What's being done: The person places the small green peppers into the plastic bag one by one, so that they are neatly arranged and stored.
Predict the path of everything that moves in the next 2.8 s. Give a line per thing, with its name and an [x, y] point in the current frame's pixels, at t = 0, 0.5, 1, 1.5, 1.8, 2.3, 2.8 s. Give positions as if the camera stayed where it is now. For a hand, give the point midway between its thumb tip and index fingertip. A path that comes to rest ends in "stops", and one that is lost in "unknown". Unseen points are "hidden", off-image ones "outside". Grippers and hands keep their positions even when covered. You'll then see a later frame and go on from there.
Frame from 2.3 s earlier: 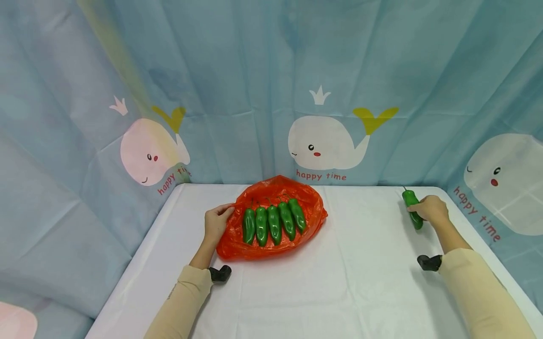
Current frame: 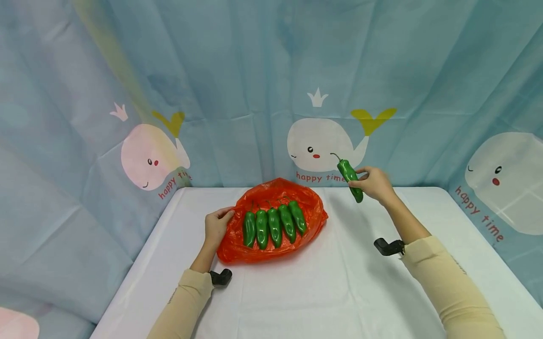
small green pepper: [351, 180] [331, 181] [314, 184] [300, 191] [297, 198] [301, 201] [305, 205]
right hand: [349, 178] [329, 179] [311, 183] [296, 190] [293, 197] [298, 204] [304, 207]

